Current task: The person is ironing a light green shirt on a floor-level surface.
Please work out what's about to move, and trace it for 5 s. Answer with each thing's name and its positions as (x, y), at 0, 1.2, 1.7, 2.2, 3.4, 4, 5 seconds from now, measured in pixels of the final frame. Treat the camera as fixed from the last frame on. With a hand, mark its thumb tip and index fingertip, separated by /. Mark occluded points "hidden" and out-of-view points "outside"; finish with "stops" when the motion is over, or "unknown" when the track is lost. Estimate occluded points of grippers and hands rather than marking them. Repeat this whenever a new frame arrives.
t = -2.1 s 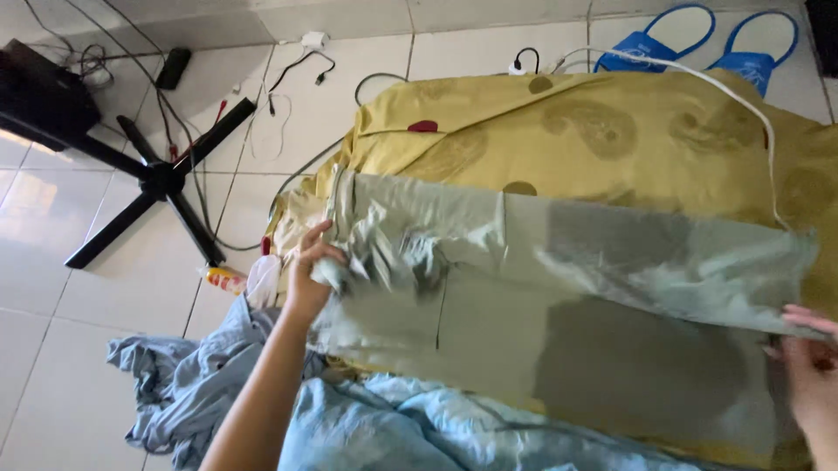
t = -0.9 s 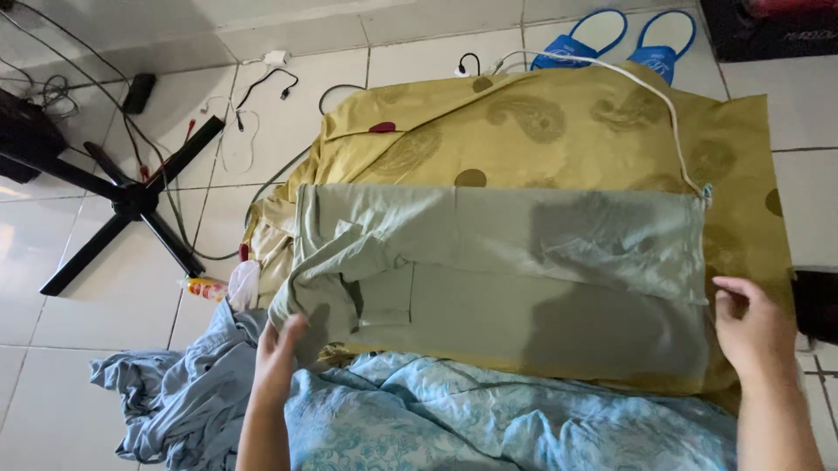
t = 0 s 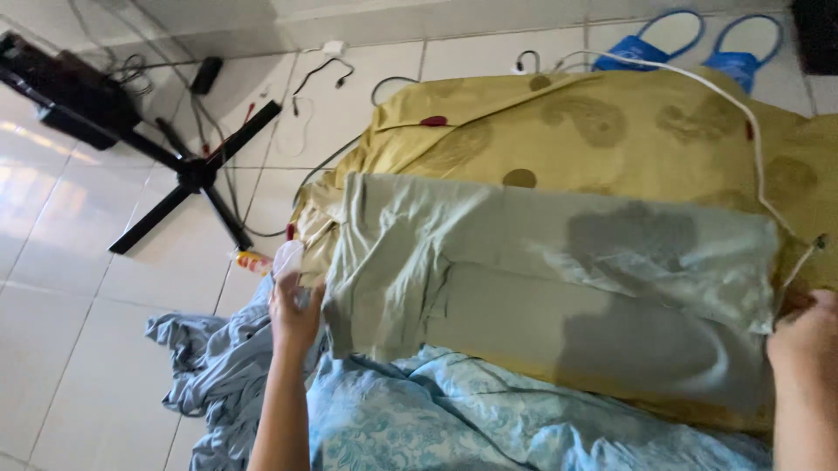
light green shirt: (543, 285) (549, 293) (556, 295) (545, 290) (536, 284) (536, 284) (511, 283)
left hand: (323, 288)/(300, 278) (364, 178)/(351, 187) (339, 179)/(341, 187) (337, 175)/(331, 189) (501, 252)/(499, 201) (720, 294)/(704, 225) (340, 320)/(335, 330)
right hand: (797, 309)/(802, 300) (648, 290)/(668, 254) (648, 288)/(667, 249) (670, 269)/(683, 250) (621, 257)/(637, 213) (761, 298)/(786, 275) (384, 369)/(391, 346)

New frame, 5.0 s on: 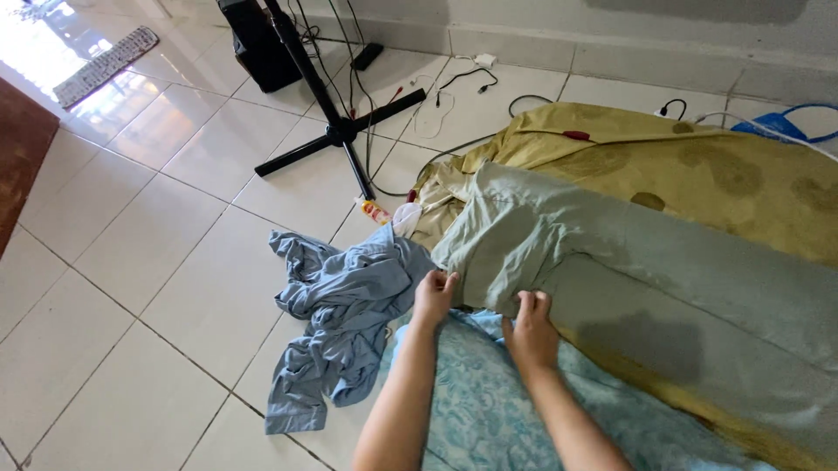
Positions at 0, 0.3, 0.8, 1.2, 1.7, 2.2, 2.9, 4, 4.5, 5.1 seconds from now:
light green shirt: (628, 288) (627, 288) (633, 280) (645, 285) (631, 285) (641, 285) (662, 287) (655, 290) stops
left hand: (455, 274)/(444, 283) (446, 274)/(441, 278) (457, 238)/(451, 236) (460, 208)/(454, 216) (471, 190)/(463, 197) (513, 217)/(491, 188) (571, 260)/(569, 254) (574, 263)/(567, 263) stops
right hand: (503, 316)/(519, 297) (527, 327)/(538, 326) (543, 308)/(562, 306) (545, 306)/(556, 310) (541, 324)/(546, 330) outside outside (786, 324)/(826, 315) (829, 278)/outside outside

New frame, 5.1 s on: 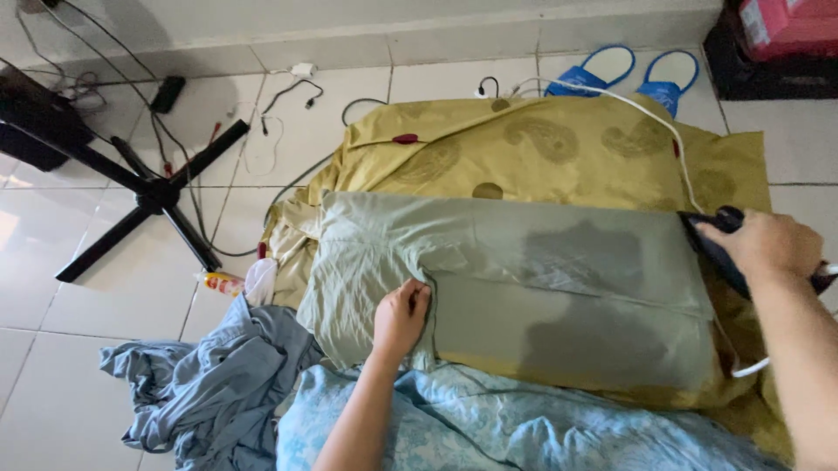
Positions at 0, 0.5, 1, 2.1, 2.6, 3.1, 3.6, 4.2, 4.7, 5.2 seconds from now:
light green shirt: (504, 285) (501, 285) (501, 285) (490, 277) (491, 281) (496, 278) (490, 271) (475, 253) (463, 253) (474, 257)
black iron with white cord: (740, 251) (585, 248) (585, 275) (507, 237) (535, 266) (746, 274) (612, 251) (395, 216) (359, 207) (339, 216)
left hand: (427, 290)/(423, 293) (427, 292)/(422, 295) (428, 292)/(422, 294) (428, 302)/(419, 301) (428, 303)/(418, 303) (433, 302)/(423, 302) (313, 278)/(309, 279) (326, 285)/(322, 294) (322, 286)/(320, 295) (343, 313)/(335, 310)
right hand: (700, 229)/(758, 245) (548, 252)/(578, 222) (554, 277)/(581, 253) (478, 225)/(514, 203) (511, 269)/(530, 237) (710, 232)/(756, 241) unknown

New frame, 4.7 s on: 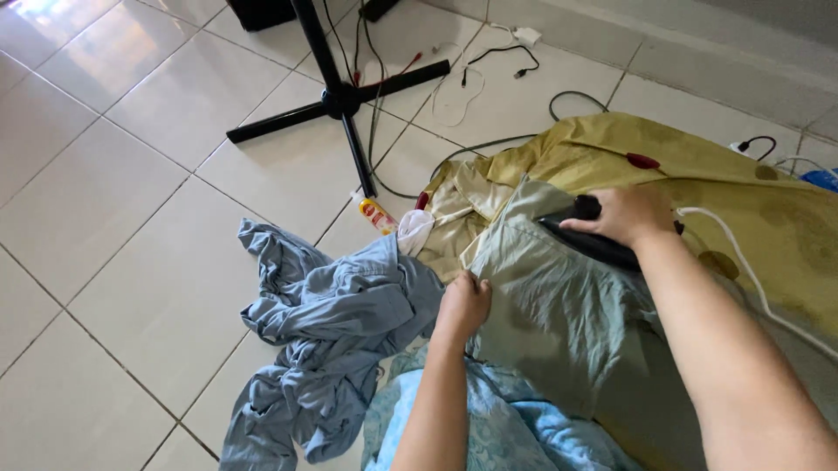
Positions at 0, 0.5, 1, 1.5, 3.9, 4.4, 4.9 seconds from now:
light green shirt: (661, 334) (674, 347) (664, 344) (664, 362) (684, 376) (659, 352) (651, 339)
black iron with white cord: (600, 235) (592, 239) (569, 298) (561, 295) hidden (587, 283) (585, 272)
left hand: (485, 281)/(474, 287) (498, 322)/(480, 309) (480, 333)/(467, 337) (442, 310)/(447, 325) (481, 261)/(466, 250) (471, 264)/(470, 262) (481, 261)/(478, 261)
right hand: (564, 230)/(596, 209) (550, 229)/(589, 213) (526, 283)/(566, 271) (513, 287)/(554, 270) unknown

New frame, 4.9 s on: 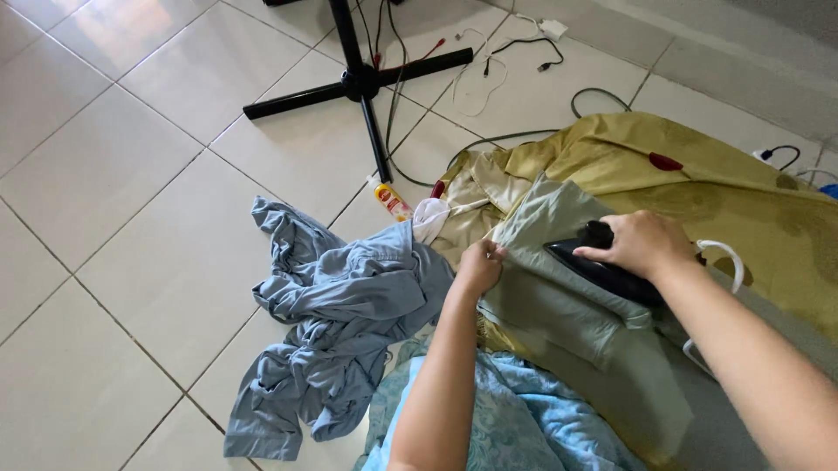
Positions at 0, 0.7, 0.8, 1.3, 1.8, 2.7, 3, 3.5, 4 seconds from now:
light green shirt: (668, 334) (662, 327) (659, 323) (654, 329) (662, 340) (682, 345) (676, 343) (679, 348) (693, 360)
black iron with white cord: (609, 264) (601, 230) (599, 218) (588, 253) (576, 258) (631, 270) (607, 242) (639, 261) (741, 358)
left hand: (502, 251)/(498, 251) (503, 250)/(498, 248) (504, 250)/(498, 248) (476, 222)/(472, 223) (465, 220)/(465, 221) (508, 248)/(502, 252) stops
right hand: (576, 251)/(605, 232) (565, 216)/(598, 193) (563, 204)/(606, 193) (546, 239)/(581, 222) (535, 252)/(568, 235) (595, 258)/(630, 247) (567, 234)/(596, 215) (609, 235)/(641, 203) (717, 345)/(741, 326)

